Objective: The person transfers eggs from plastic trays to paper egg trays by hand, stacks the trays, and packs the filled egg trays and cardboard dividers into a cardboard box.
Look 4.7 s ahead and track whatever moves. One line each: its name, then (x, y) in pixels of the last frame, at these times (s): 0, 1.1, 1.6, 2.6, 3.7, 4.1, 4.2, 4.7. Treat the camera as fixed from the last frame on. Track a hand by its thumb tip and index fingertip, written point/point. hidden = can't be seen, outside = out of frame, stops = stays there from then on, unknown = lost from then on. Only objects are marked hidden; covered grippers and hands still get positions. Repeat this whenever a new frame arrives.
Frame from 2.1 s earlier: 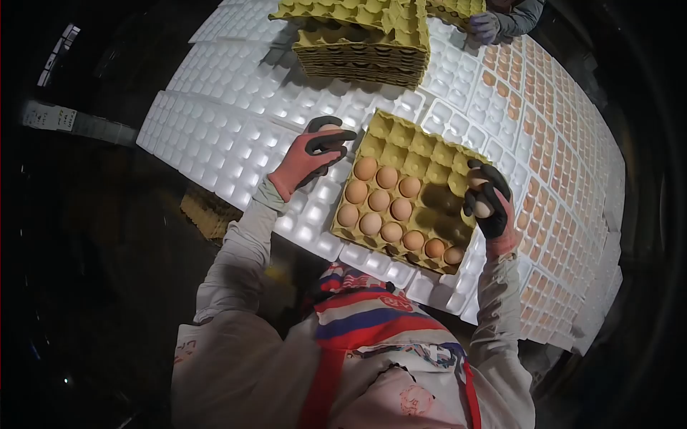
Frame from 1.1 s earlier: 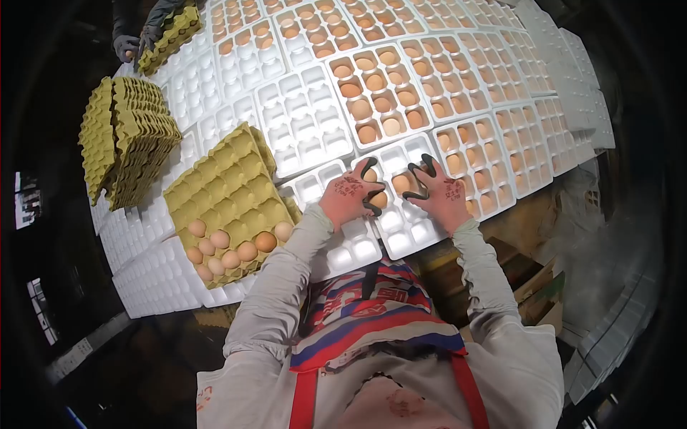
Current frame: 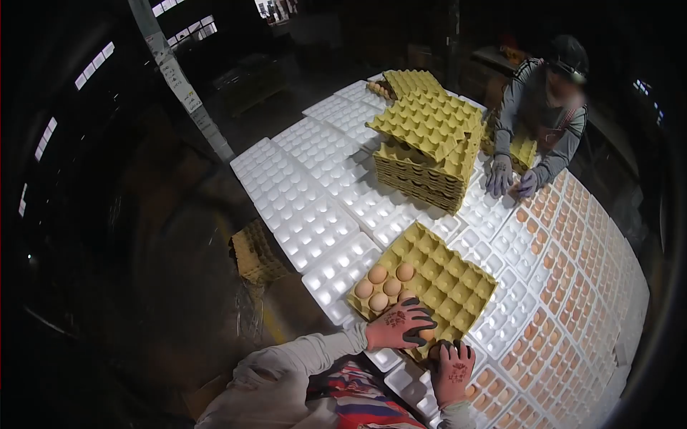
handful of brown eggs: (421, 327) (368, 283) (396, 268) (414, 317) hidden hidden hidden hidden
handful of brown eggs: hidden (388, 291) (410, 304) (478, 359) hidden hidden hidden hidden
handful of brown eggs: hidden hidden hidden hidden (394, 298) (385, 306) (382, 306) (415, 297)
handful of brown eggs: hidden hidden hidden hidden (403, 322) (411, 329) (411, 329) (455, 332)
left hand: (419, 338)/(432, 323) (364, 304)/(359, 292) (393, 274)/(401, 261) (410, 331)/(426, 298) outside (386, 331)/(404, 316) (387, 325)/(402, 308) (390, 300)/(398, 286)
right hand: (438, 362)/(444, 345) (384, 289)/(384, 284) (418, 309)/(417, 301) (494, 368)/(480, 345) outside/(513, 426) (402, 337)/(408, 323) (412, 337)/(419, 321) (402, 287)/(408, 278)

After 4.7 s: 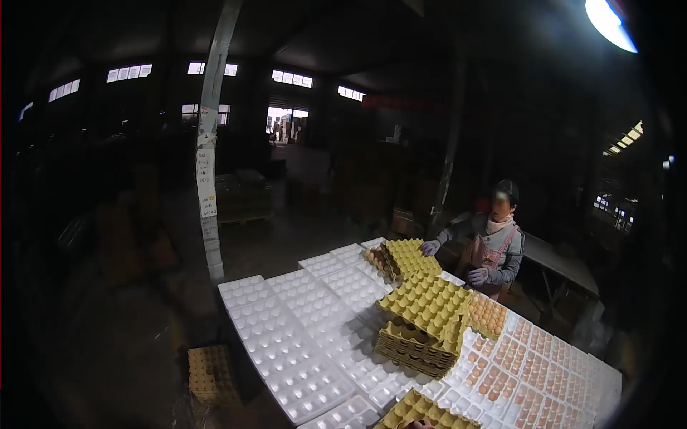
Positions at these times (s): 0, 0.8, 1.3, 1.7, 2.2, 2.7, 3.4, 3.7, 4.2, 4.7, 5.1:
yellow paper egg tray: (424, 415) (424, 415) (424, 415) (424, 415) outside (435, 271) (433, 295) (441, 293) (434, 309) stops
handful of brown eggs: outside (466, 425) (501, 405) hidden hidden hidden hidden hidden hidden hidden hidden
handful of brown eggs: outside outside (518, 409) hidden hidden hidden hidden hidden hidden hidden hidden
left hand: outside outside/(471, 417) (505, 409)/(509, 400) (514, 401)/(522, 389) (387, 428)/(380, 419) (413, 314)/(410, 314) (396, 290)/(394, 290) (402, 310)/(393, 297) (395, 318)/(381, 310) (417, 414)/(423, 405) (420, 413)/(429, 401)
right hand: outside outside (523, 402)/(531, 396) (523, 417)/(528, 410) outside (457, 331)/(468, 321) (454, 314)/(460, 308) (469, 323)/(476, 313) (459, 351)/(468, 340) (433, 423)/(441, 407) (446, 415)/(451, 408)

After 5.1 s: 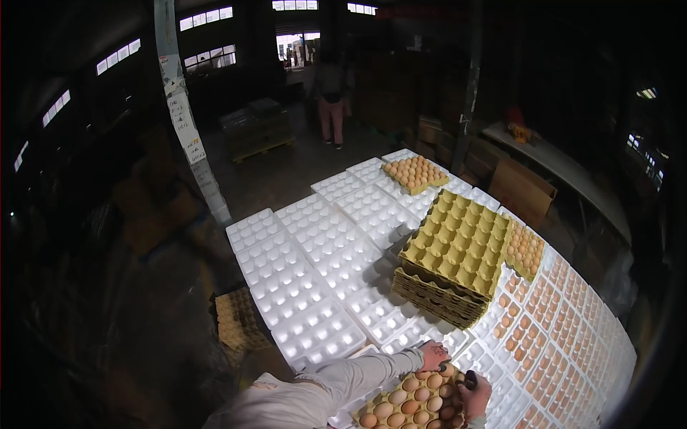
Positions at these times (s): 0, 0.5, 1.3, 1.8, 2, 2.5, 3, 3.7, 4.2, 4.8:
handful of brown eggs: (440, 359) (437, 349) (413, 357) (470, 390) (504, 393) stops
handful of brown eggs: (466, 384) (457, 399) (465, 371) (514, 404) (514, 407) hidden hidden hidden hidden hidden
handful of brown eggs: hidden hidden hidden hidden hidden hidden (455, 383) (454, 402) (453, 377) (461, 398)
handful of brown eggs: hidden hidden hidden hidden hidden hidden (478, 399) (477, 403) (496, 397) (481, 403)
left hand: (436, 371)/(448, 356) (438, 350)/(442, 343) (418, 369)/(429, 357) (461, 403)/(479, 392) (497, 402)/(508, 395) (512, 407)/(531, 396) (452, 390)/(459, 381) (453, 413)/(460, 400) (464, 377)/(461, 372) (453, 409)/(463, 393)
right hand: (462, 382)/(469, 374) (442, 402)/(449, 389) (459, 373)/(463, 366) (522, 403)/(512, 402) (504, 413)/(514, 408) (535, 404)/(543, 397) (467, 397)/(473, 384) (474, 398)/(478, 388) (498, 392)/(500, 384) (473, 406)/(477, 401)

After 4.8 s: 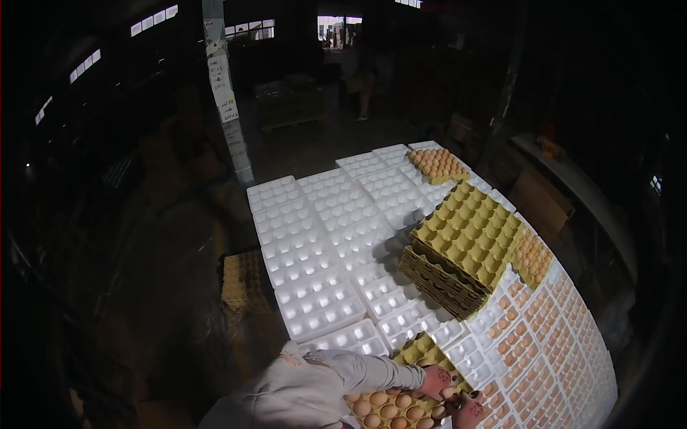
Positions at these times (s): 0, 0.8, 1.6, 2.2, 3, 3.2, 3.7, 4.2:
handful of brown eggs: (445, 390) (450, 404) (475, 423) hidden hidden hidden hidden hidden
handful of brown eggs: (464, 401) outside outside hidden hidden hidden hidden hidden
handful of brown eggs: hidden hidden (430, 376) (422, 372) (419, 372) (422, 388) outside outside
handful of brown eggs: hidden hidden hidden (442, 415) (430, 412) (429, 418) outside outside
left hand: (436, 400)/(448, 386) (434, 416)/(455, 404) (488, 423)/(499, 416) (416, 368)/(438, 361) (414, 375)/(424, 366) (408, 396)/(427, 390) outside outside
right hand: (455, 403)/(460, 399) outside outside/(504, 427) (443, 417)/(455, 405) (424, 417)/(431, 409) (420, 424)/(429, 417) outside outside

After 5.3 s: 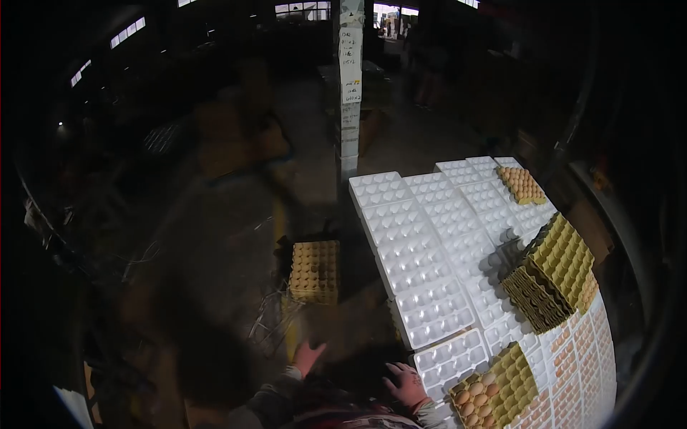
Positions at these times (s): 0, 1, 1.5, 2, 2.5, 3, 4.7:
handful of brown eggs: hidden hidden hidden (496, 393) (485, 399) (472, 410) hidden
left hand: (324, 343)/(312, 329) (304, 327)/(304, 324) (330, 320)/(321, 317) (488, 376)/(505, 365) (491, 370)/(496, 364) (487, 385)/(498, 373) (457, 406)/(461, 389)
right hand: (389, 380)/(393, 366) (367, 352)/(375, 331) (380, 358)/(388, 343) (501, 395)/(515, 384) (483, 407)/(492, 395) (471, 412)/(475, 408) outside

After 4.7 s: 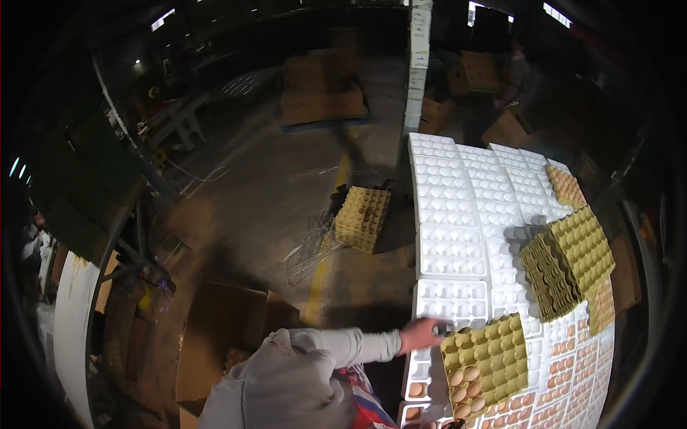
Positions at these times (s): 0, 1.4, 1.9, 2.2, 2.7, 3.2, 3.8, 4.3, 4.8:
yellow paper egg tray: (485, 365) hidden (492, 296) (492, 298) (492, 298) (492, 298) (492, 298) (477, 296) (477, 294)
handful of brown eggs: (464, 375) (464, 375) (464, 375) (475, 299) (474, 298) (542, 342) (535, 345) stops
handful of brown eggs: (469, 408) (469, 408) (469, 408) (476, 334) (481, 317) (542, 365) (534, 367) stops
pair of brown eggs: hidden hidden hidden hidden hidden (475, 326) (475, 326) (483, 324) (519, 384)

